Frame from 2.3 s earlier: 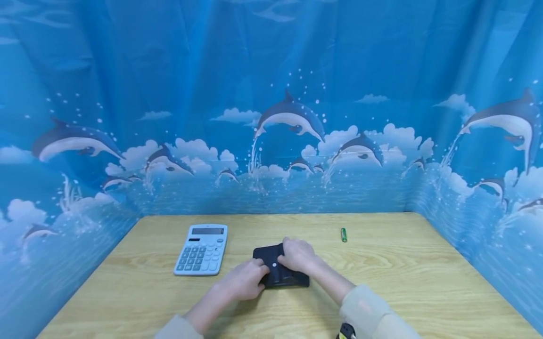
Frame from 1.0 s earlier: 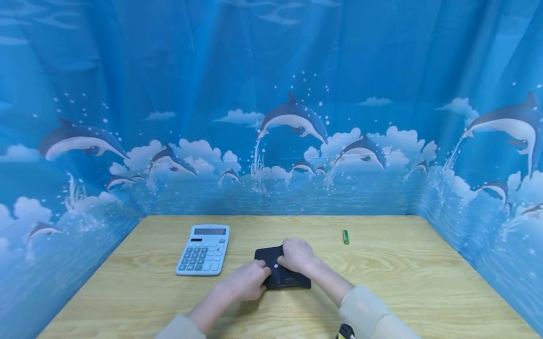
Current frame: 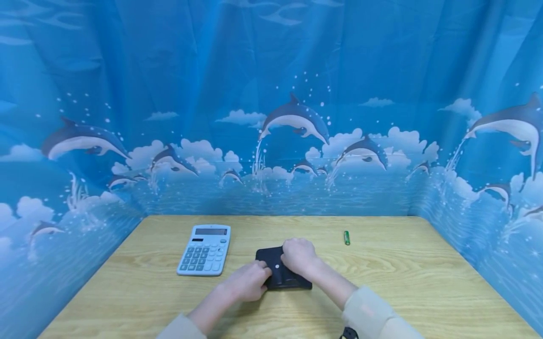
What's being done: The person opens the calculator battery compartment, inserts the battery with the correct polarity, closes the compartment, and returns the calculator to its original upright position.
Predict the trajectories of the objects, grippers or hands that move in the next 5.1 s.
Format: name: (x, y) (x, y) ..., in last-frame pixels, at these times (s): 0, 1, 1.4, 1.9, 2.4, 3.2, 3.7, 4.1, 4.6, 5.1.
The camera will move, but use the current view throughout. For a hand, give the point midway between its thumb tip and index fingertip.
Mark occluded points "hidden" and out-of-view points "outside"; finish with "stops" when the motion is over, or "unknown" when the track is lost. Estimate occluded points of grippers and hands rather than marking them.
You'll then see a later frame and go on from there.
black battery cover: hidden (290, 262) (291, 259) (299, 242) (308, 234) (311, 240) (309, 242) (310, 242) (317, 243) (317, 243)
right hand: (286, 257) (289, 257) (294, 253) (299, 240) (311, 237) (317, 242) (312, 244) (315, 245) (325, 236) (342, 231)

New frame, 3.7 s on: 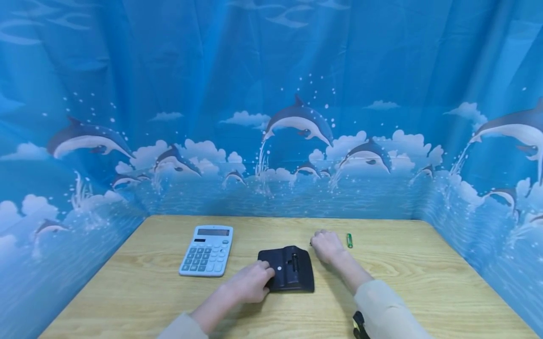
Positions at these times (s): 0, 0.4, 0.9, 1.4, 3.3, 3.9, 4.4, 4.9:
green battery: (350, 240) (350, 240) hidden hidden (347, 241) (346, 240) (334, 238) (318, 240)
right hand: (314, 247) (317, 247) (328, 239) (345, 233) (352, 244) (349, 240) (336, 236) (319, 240)

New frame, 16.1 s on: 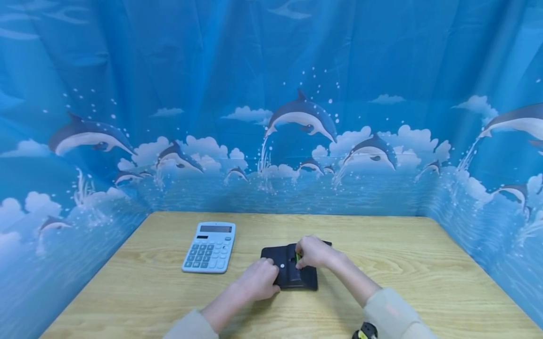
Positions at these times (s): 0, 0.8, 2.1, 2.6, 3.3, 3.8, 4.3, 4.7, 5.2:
right hand: (298, 266) (295, 263) (295, 264) (306, 248) (323, 237) (317, 245) (323, 248) stops

